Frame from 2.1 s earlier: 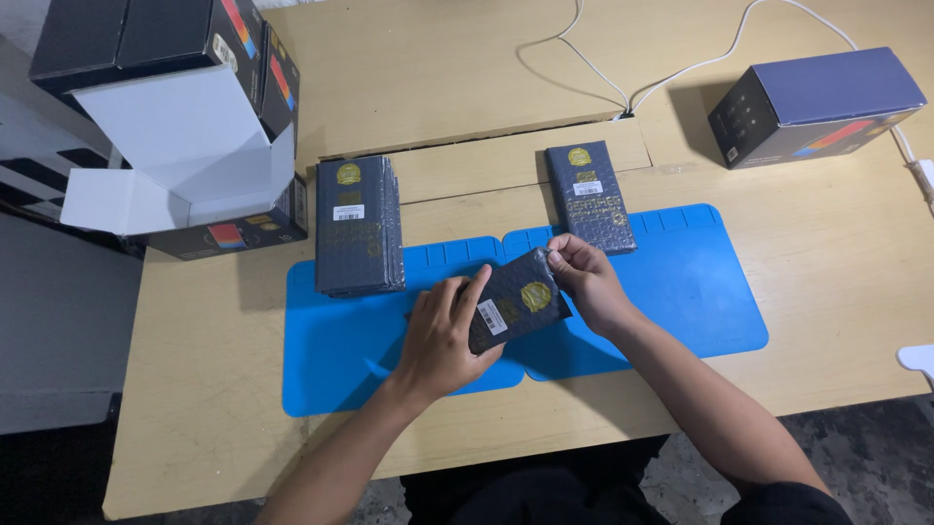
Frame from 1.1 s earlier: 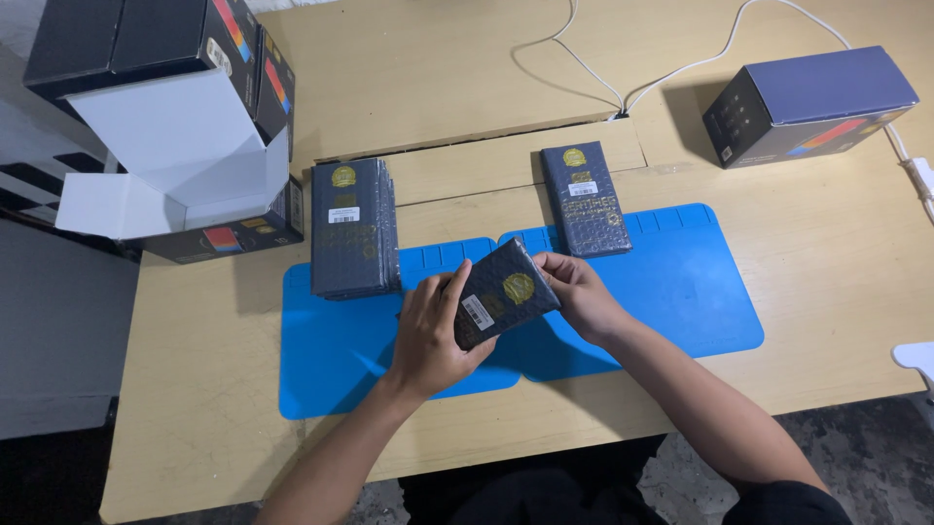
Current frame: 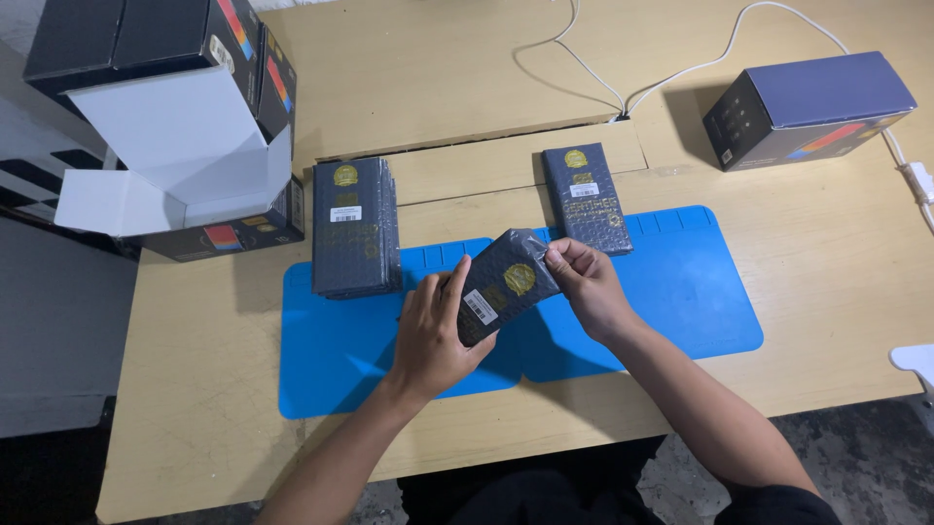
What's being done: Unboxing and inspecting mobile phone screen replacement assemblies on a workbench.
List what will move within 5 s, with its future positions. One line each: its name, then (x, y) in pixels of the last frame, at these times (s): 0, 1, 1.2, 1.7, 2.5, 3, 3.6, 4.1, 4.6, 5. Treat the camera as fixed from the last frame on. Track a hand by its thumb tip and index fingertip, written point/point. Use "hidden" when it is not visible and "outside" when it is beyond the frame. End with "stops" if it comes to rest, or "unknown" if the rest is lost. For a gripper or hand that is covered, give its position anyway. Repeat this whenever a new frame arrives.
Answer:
dark bubble-wrap sleeve with gold seal: (499, 292) (497, 295) (467, 280) (486, 292) (490, 308) (491, 311) (509, 325) (497, 306) (493, 304) (508, 324)
phone screen assembly with orange flex cable: hidden hidden hidden hidden hidden hidden hidden (555, 260) (603, 217) (635, 209)
left hand: (493, 327)/(467, 257) (482, 327)/(472, 259) (465, 313)/(444, 248) (495, 330)/(458, 252) (499, 341)/(475, 266) (499, 345)/(477, 268) (503, 353)/(496, 281) (497, 340)/(474, 266) (496, 336)/(468, 262) (503, 364)/(492, 287)
right hand: (548, 249)/(541, 265) (564, 236)/(553, 251) (638, 191)/(624, 203) (545, 282)/(519, 289) (546, 284)/(525, 289) (548, 284)/(528, 281) (538, 300)/(538, 313) (583, 234)/(578, 244) (676, 186)/(657, 198) (715, 177)/(686, 187)

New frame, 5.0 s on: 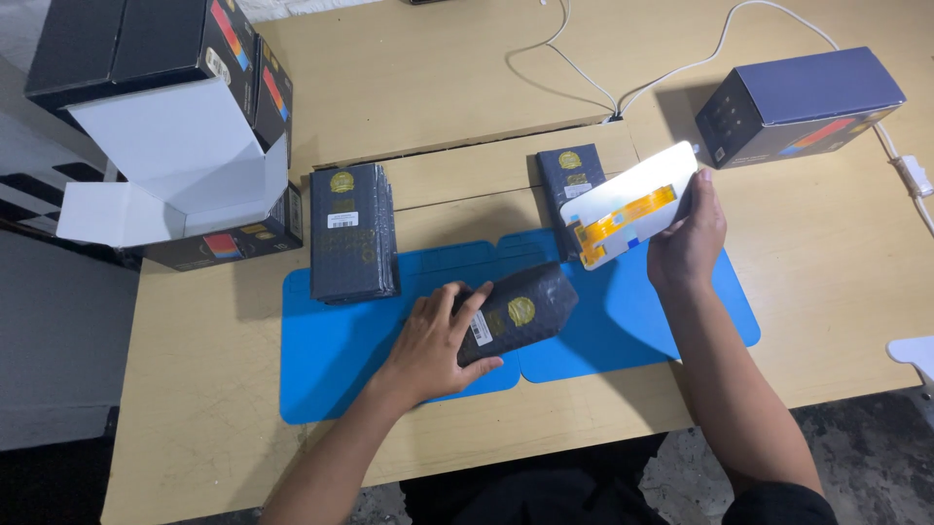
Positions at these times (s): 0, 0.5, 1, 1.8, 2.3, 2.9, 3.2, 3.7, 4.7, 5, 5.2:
dark bubble-wrap sleeve with gold seal: (502, 319) (491, 326) (475, 336) stops
phone screen assembly with orange flex cable: (629, 206) (546, 288) (517, 320) (462, 275) (458, 274) (455, 271) (452, 271) (455, 269) (467, 278) stops
left hand: (501, 362)/(489, 286) (493, 343)/(493, 305) (489, 330)/(512, 330) (471, 309)/(458, 278) (478, 326)/(440, 276) (479, 336)/(468, 294) (480, 344)/(465, 293) (470, 321)/(456, 278) (478, 324)/(470, 292) (481, 328)/(476, 296) (483, 328)/(478, 295)
right hand: (706, 173)/(678, 183) (588, 219)/(578, 236) (550, 255)/(538, 269) (504, 323)/(485, 302) (504, 329)/(490, 319) (505, 328)/(491, 314) (505, 333)/(500, 324) (511, 331)/(503, 336) (506, 305)/(502, 288) (508, 303)/(506, 294) (508, 304)/(506, 296)

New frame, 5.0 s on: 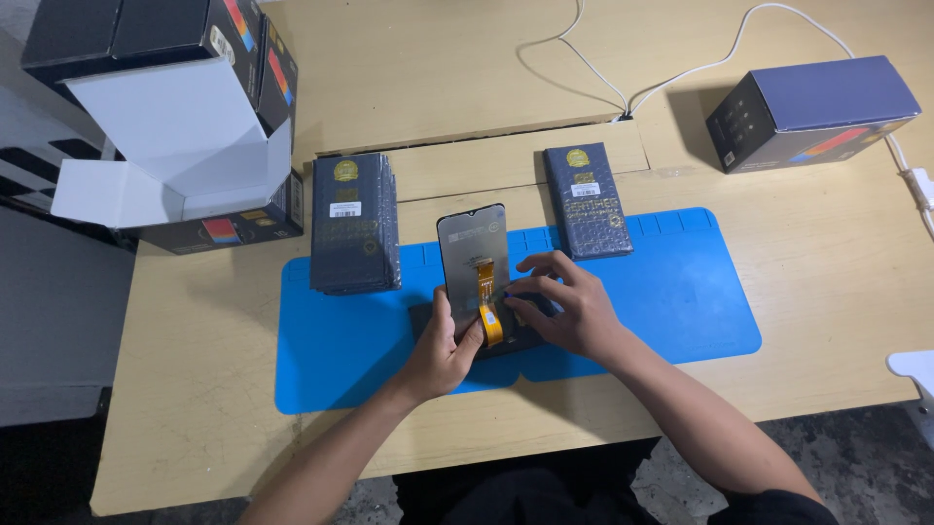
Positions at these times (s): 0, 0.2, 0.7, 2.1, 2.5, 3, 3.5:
phone screen assembly with orange flex cable: (476, 276) (478, 277) (479, 279) (459, 270) (467, 269) (489, 244) (488, 244)
left hand: (484, 324)/(480, 292) (486, 325)/(482, 290) (485, 322)/(481, 290) (511, 347)/(473, 292) (503, 348)/(474, 288) (508, 326)/(513, 331) (488, 331)/(511, 324)
right hand: (512, 300)/(511, 291) (513, 301)/(511, 293) (515, 301)/(514, 299) (522, 299)/(505, 261) (502, 326)/(489, 306) (513, 308)/(501, 286) (520, 301)/(504, 286)

